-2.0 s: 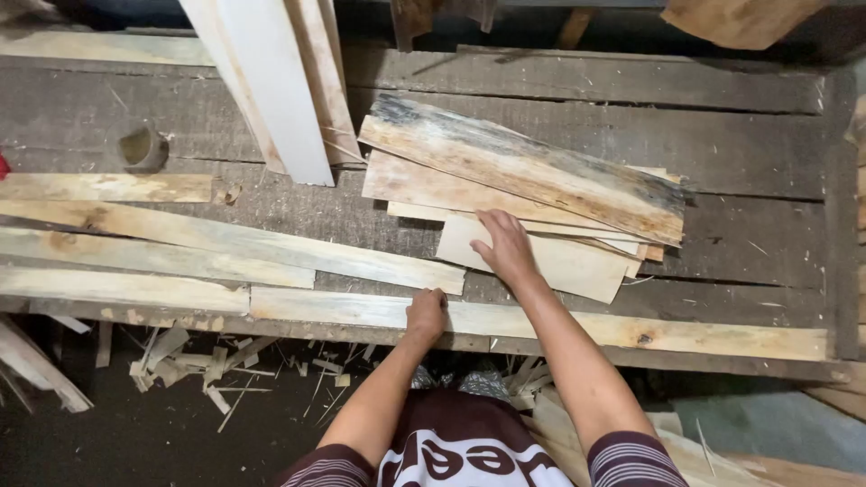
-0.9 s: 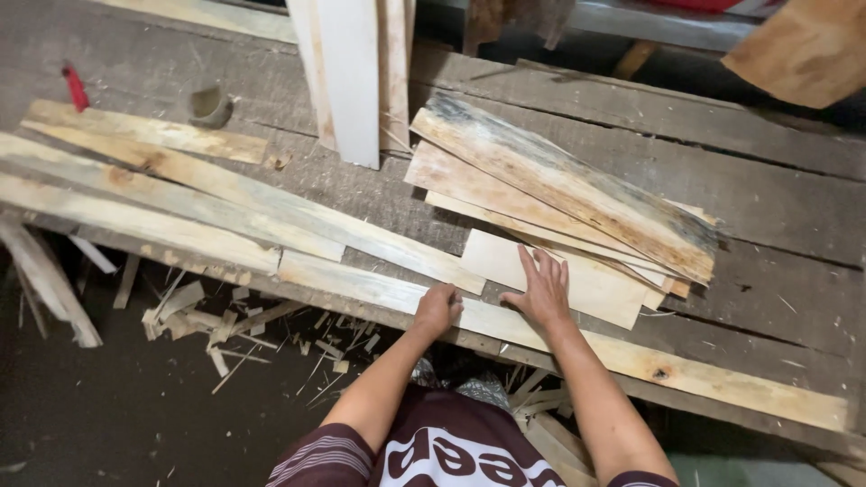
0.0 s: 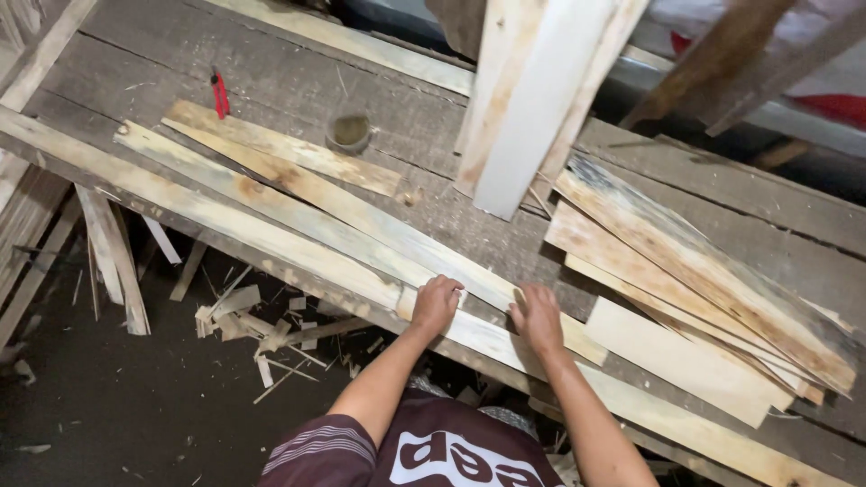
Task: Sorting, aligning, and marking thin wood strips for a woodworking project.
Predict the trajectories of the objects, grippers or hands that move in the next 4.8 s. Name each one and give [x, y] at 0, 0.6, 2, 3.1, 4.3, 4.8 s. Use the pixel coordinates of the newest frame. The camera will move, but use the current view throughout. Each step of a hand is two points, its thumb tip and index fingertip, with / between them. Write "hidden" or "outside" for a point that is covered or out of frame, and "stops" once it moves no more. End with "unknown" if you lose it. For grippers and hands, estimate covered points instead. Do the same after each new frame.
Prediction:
long pale wood strip with a dark knot: [372, 221] [362, 201] [341, 189] [204, 70] [303, 21] [344, 32]
left hand: [457, 293]/[460, 288] [397, 262]/[402, 238] [388, 236]/[398, 199] [267, 124]/[271, 83] [358, 74]/[364, 35] [375, 75]/[382, 34]
right hand: [512, 304]/[519, 282] [465, 288]/[480, 253] [461, 267]/[474, 230] [332, 141]/[344, 104] [399, 83]/[408, 41] [444, 88]/[438, 58]

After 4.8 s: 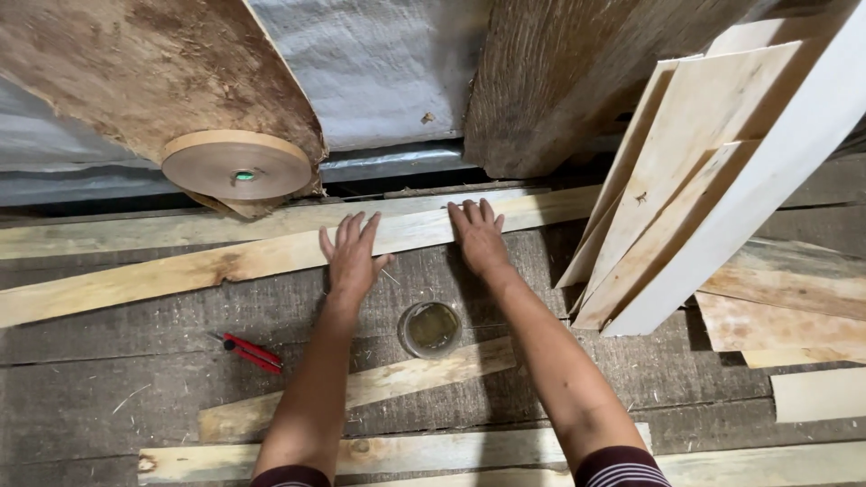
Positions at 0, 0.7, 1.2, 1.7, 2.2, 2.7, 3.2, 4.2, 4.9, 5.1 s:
long pale wood strip with a dark knot: [338, 242] [404, 220] [439, 212] [437, 214] [442, 215] [450, 211] [503, 205] [572, 203] [578, 194] [576, 192]
left hand: [394, 260]/[375, 213] [412, 246]/[409, 203] [410, 246]/[400, 202] [407, 245]/[400, 205] [406, 246]/[400, 205] [436, 239]/[429, 198] [407, 241]/[396, 196] [435, 244]/[428, 202] [452, 232]/[449, 193] [455, 230]/[440, 194]
right hand: [477, 232]/[449, 202] [456, 233]/[433, 199] [491, 217]/[478, 189] [480, 225]/[463, 195] [467, 228]/[454, 198] [469, 228]/[455, 195] [502, 217]/[492, 189] [493, 226]/[480, 196] [463, 235]/[462, 202] [463, 252]/[466, 219]

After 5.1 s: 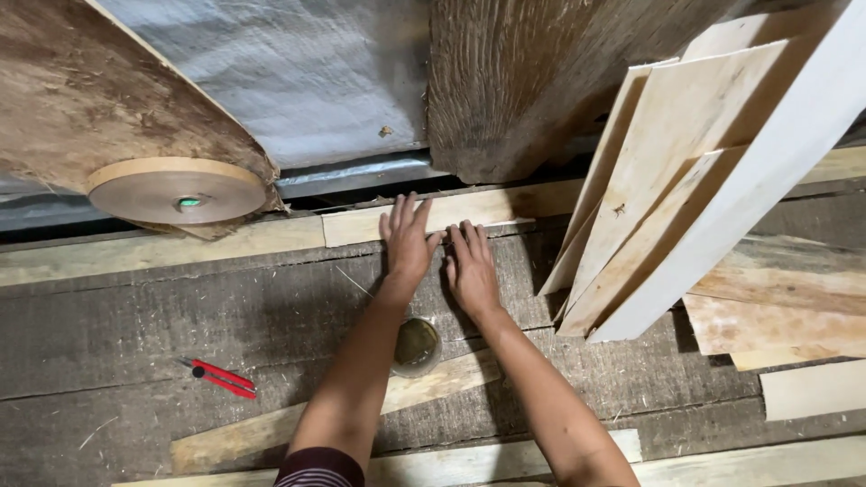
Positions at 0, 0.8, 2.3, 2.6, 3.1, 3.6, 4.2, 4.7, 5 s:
long pale wood strip with a dark knot: [568, 198] [563, 205] [741, 207] stops
left hand: [443, 235]/[427, 198] [380, 245]/[347, 228] [454, 272]/[436, 243] [483, 307]/[474, 280] [517, 296]/[509, 277] [588, 335]/[582, 338] [671, 347]/[674, 332] [726, 297]/[721, 271] [717, 250]/[697, 226]
right hand: [451, 259]/[454, 225] [462, 253]/[486, 219] [490, 304]/[508, 268] [548, 346]/[556, 322] [665, 324]/[660, 313] [670, 301]/[664, 290] [684, 307]/[683, 292] [725, 263]/[724, 244] [727, 231]/[724, 207]

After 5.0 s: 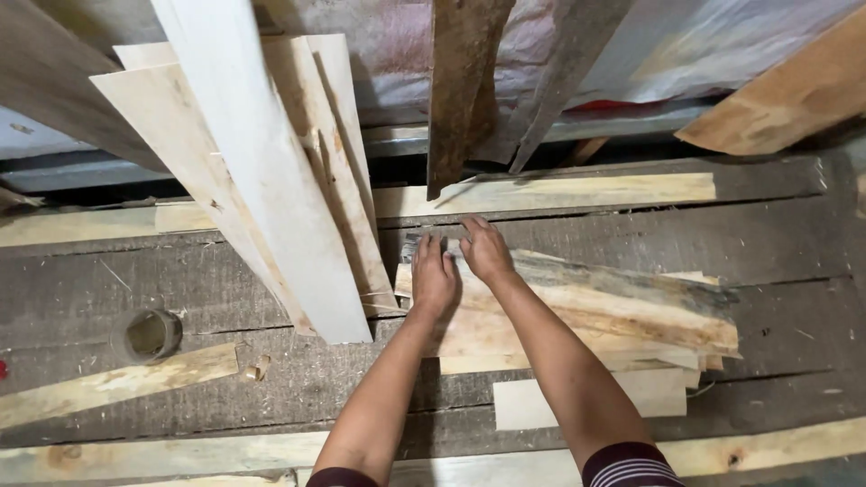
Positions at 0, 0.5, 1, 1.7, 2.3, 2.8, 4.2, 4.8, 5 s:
long pale wood strip with a dark knot: [433, 200] [430, 197] [439, 198] [444, 198] [454, 197] [462, 195] [477, 195] [488, 191] [492, 189]
left hand: [446, 254]/[436, 232] [440, 240]/[424, 220] [430, 236]/[413, 214] [430, 237]/[411, 214] [432, 237]/[417, 213] [425, 234]/[411, 209] [432, 237]/[427, 213] stops
right hand: [464, 238]/[461, 216] [446, 220]/[437, 196] [451, 215]/[441, 194] [451, 216]/[442, 195] [474, 212]/[459, 190] [429, 219]/[433, 207] [465, 207]/[445, 194] [447, 220]/[440, 196] [437, 217]/[431, 194]

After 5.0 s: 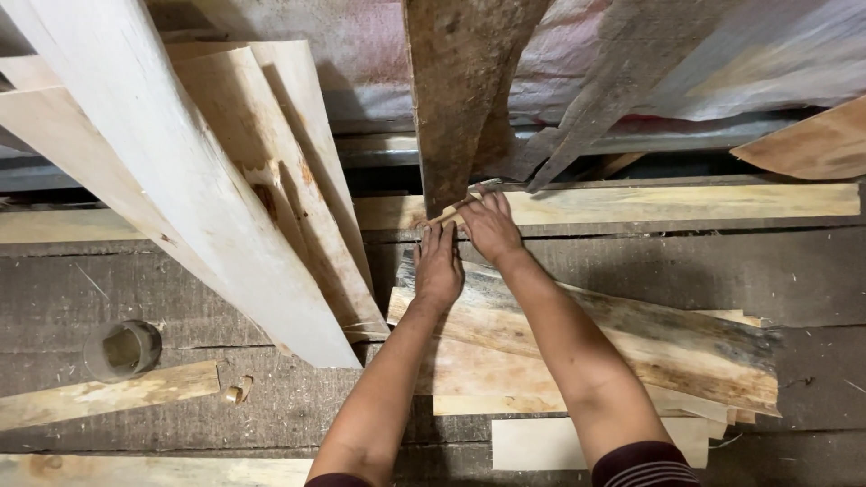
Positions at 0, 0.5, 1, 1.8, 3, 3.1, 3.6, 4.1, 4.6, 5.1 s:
long pale wood strip with a dark knot: [525, 208] [556, 209] [556, 207] [565, 209] [579, 204] [580, 205] [593, 201] [583, 208] [582, 209] [568, 208]
left hand: [451, 254]/[449, 221] [476, 255]/[475, 222] [471, 255]/[469, 223] [472, 255]/[470, 221] [485, 256]/[486, 221] [485, 255]/[486, 220] [489, 253]/[489, 219] [489, 255]/[489, 220] [489, 257]/[487, 222] [462, 267]/[462, 241]
right hand: [461, 226]/[456, 200] [487, 225]/[482, 200] [489, 223]/[484, 200] [479, 227]/[477, 201] [494, 218]/[483, 198] [495, 219]/[483, 197] [499, 217]/[486, 195] [498, 227]/[484, 198] [493, 219]/[481, 203] [484, 233]/[481, 205]

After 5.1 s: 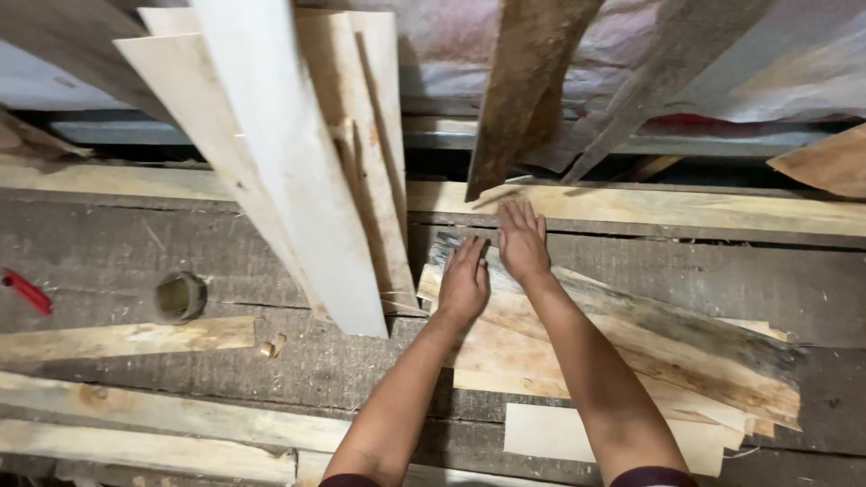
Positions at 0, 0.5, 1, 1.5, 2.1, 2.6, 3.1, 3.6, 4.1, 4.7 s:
left hand: [481, 262]/[482, 237] [449, 302]/[451, 289] [341, 322]/[336, 322] [315, 304]/[319, 280] [300, 317]/[309, 288] [284, 348]/[290, 325] [281, 378]/[284, 344] [292, 377]/[293, 350] [321, 386]/[321, 372] [426, 419]/[429, 409]
right hand: [503, 231]/[502, 204] [470, 256]/[473, 249] [428, 314]/[431, 325] [314, 315]/[320, 293] [332, 325]/[334, 298] [323, 353]/[326, 326] [320, 368]/[323, 339] [341, 384]/[346, 355] [389, 401]/[406, 373] [533, 453]/[540, 407]

